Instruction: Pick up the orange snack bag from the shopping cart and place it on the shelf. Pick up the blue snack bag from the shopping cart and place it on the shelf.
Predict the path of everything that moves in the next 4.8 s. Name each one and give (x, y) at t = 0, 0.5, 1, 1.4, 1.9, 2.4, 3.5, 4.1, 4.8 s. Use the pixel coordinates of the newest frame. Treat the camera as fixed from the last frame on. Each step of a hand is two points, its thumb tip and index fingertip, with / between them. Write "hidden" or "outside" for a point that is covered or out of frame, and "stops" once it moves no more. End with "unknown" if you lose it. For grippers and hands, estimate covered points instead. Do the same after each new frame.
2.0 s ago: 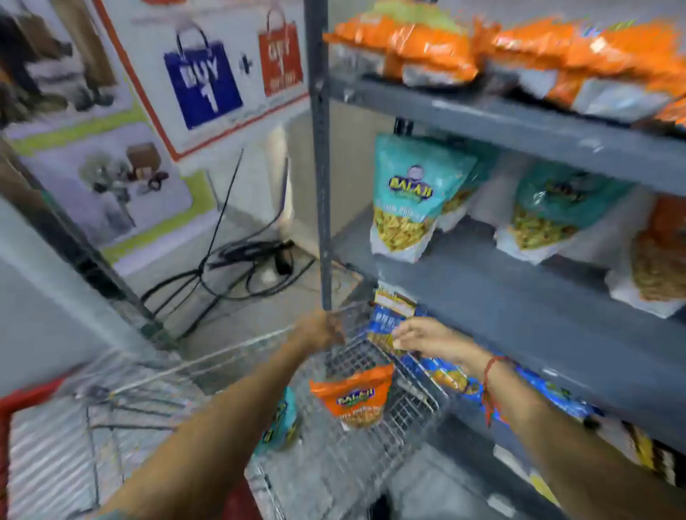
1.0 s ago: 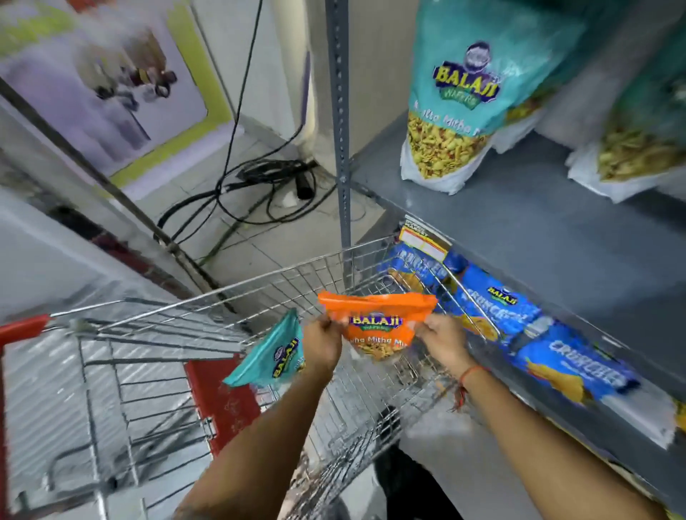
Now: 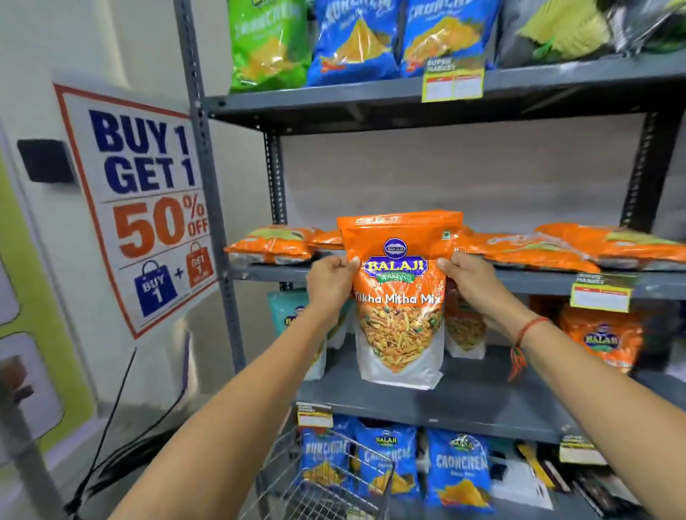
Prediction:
orange Tikha Mitha Mix snack bag: (400, 299) (432, 346) (476, 345) stops
teal Khatta Mitha Mix snack bag: outside outside outside outside outside outside (254, 519) (328, 339) (370, 302)
left hand: (357, 257)/(359, 273) (398, 322)/(400, 329) (450, 327)/(451, 336) (452, 330)/(453, 334) (374, 334)/(369, 332) outside outside (290, 315)/(292, 323) (332, 273)/(335, 274)
right hand: (437, 259)/(443, 277) (464, 323)/(466, 337) (500, 329)/(499, 340) (498, 332)/(494, 335) (432, 310)/(434, 308) (265, 457)/(260, 451) (273, 496)/(281, 498) (358, 305)/(374, 320) (399, 269)/(403, 285)

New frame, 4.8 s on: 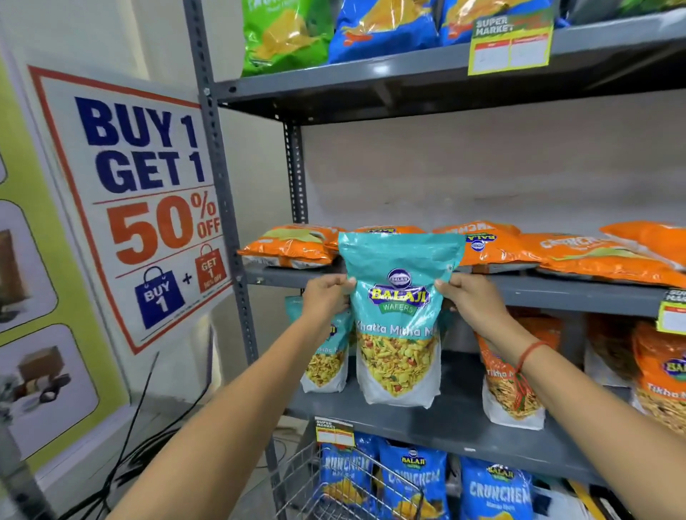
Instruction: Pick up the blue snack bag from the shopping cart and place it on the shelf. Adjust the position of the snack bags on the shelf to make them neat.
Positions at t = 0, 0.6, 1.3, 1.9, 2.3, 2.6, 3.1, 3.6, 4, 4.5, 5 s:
teal Khatta Mitha Mix snack bag: (399, 318) (413, 356) (418, 357) (423, 363) stops
orange Tikha Mitha Mix snack bag: (662, 375) (662, 375) (662, 375) (662, 375) (662, 375) (662, 375) (662, 375) (662, 375) (662, 375) (683, 403) (683, 388)
left hand: (354, 283)/(357, 284) (385, 337)/(389, 337) (406, 386)/(395, 369) (408, 395)/(400, 381) (410, 404)/(404, 393) (479, 423)/(471, 403) (514, 411)/(492, 395) (528, 409)/(490, 390) (666, 425)/(626, 404) (672, 428)/(635, 411) (590, 408)/(568, 387)
right hand: (435, 280)/(440, 300) (440, 339)/(441, 350) (428, 376)/(439, 357) (423, 398)/(432, 379) (436, 400)/(463, 381) (513, 425)/(531, 403) (533, 419)/(536, 400) (545, 415)/(555, 394) outside outside (634, 412)/(658, 400)

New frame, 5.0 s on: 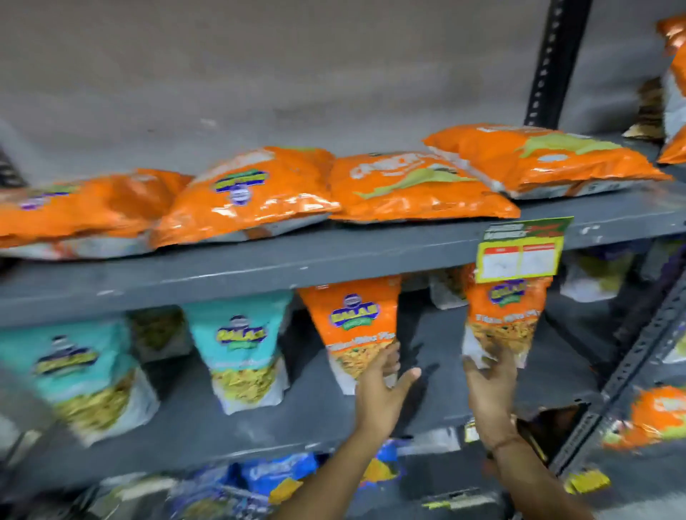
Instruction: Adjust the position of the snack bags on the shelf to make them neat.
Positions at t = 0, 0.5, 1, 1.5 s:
left hand: (420, 373)/(401, 348) (108, 436)/(89, 426) (109, 430)/(84, 414) (103, 444)/(72, 413)
right hand: (464, 355)/(484, 336) (180, 436)/(168, 408) (120, 428)/(132, 394) (115, 438)/(152, 380)

